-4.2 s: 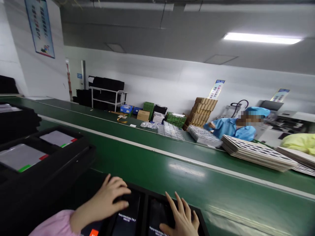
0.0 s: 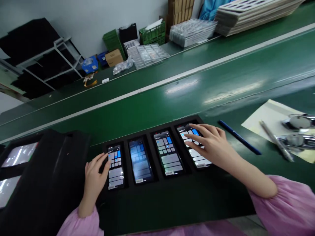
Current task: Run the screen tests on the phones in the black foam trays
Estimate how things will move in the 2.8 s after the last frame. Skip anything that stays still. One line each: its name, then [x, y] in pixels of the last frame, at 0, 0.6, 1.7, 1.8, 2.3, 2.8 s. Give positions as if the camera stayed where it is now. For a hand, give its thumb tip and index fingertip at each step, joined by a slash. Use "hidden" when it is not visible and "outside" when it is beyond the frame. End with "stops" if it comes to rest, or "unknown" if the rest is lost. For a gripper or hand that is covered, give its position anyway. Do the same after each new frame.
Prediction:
left hand: [108, 162]/[108, 156] [111, 163]/[111, 156] [132, 157]/[134, 150] [131, 157]/[132, 150] [100, 176]/[98, 168] [114, 153]/[109, 146]
right hand: [186, 141]/[183, 136] [183, 139]/[181, 136] [170, 164]/[166, 162] [167, 191]/[163, 187] [160, 171]/[151, 173] [156, 170]/[150, 171]

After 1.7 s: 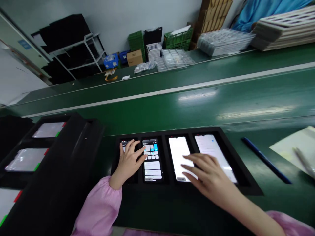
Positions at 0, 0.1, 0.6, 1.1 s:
left hand: [143, 155]/[145, 149] [143, 154]/[144, 148] [111, 165]/[111, 157] [126, 147]/[122, 139]
right hand: [185, 170]/[181, 167] [179, 196]/[174, 191] [170, 175]/[161, 175] [166, 172]/[160, 173]

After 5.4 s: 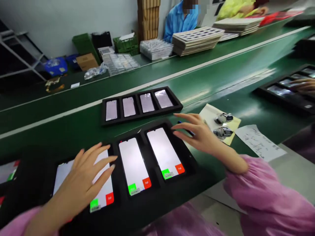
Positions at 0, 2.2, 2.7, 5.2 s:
black foam tray with four phones: [118, 174] [118, 174] [118, 174] [131, 171]
clear screen film with label: [164, 153] [157, 156] [154, 130] [166, 147]
clear screen film with label: [134, 165] [134, 165] [134, 165] [135, 135]
left hand: [113, 163]/[118, 156] [131, 151]/[140, 148] [122, 144]/[121, 146] [46, 193]/[59, 171]
right hand: [179, 131]/[177, 128] [179, 157]/[175, 164] [161, 124]/[164, 124] [138, 128]/[144, 128]

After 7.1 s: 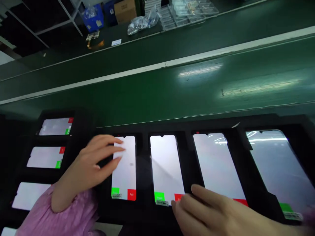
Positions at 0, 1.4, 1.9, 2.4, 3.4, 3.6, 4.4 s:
clear screen film with label: [150, 170] [155, 155] [165, 167] stops
clear screen film with label: [124, 168] [124, 168] [99, 191] [114, 169] [126, 128] [125, 131] [123, 164]

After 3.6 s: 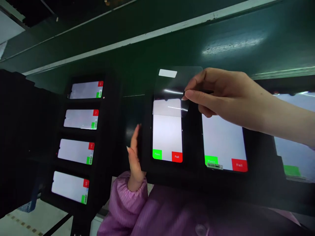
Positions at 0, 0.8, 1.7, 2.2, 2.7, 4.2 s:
clear screen film with label: [171, 93] [168, 128] stops
left hand: [124, 146]/[137, 126] [144, 194]/[149, 164] [205, 160]/[211, 138] [206, 134]/[205, 116] [164, 143]/[157, 123] [197, 174]/[206, 152]

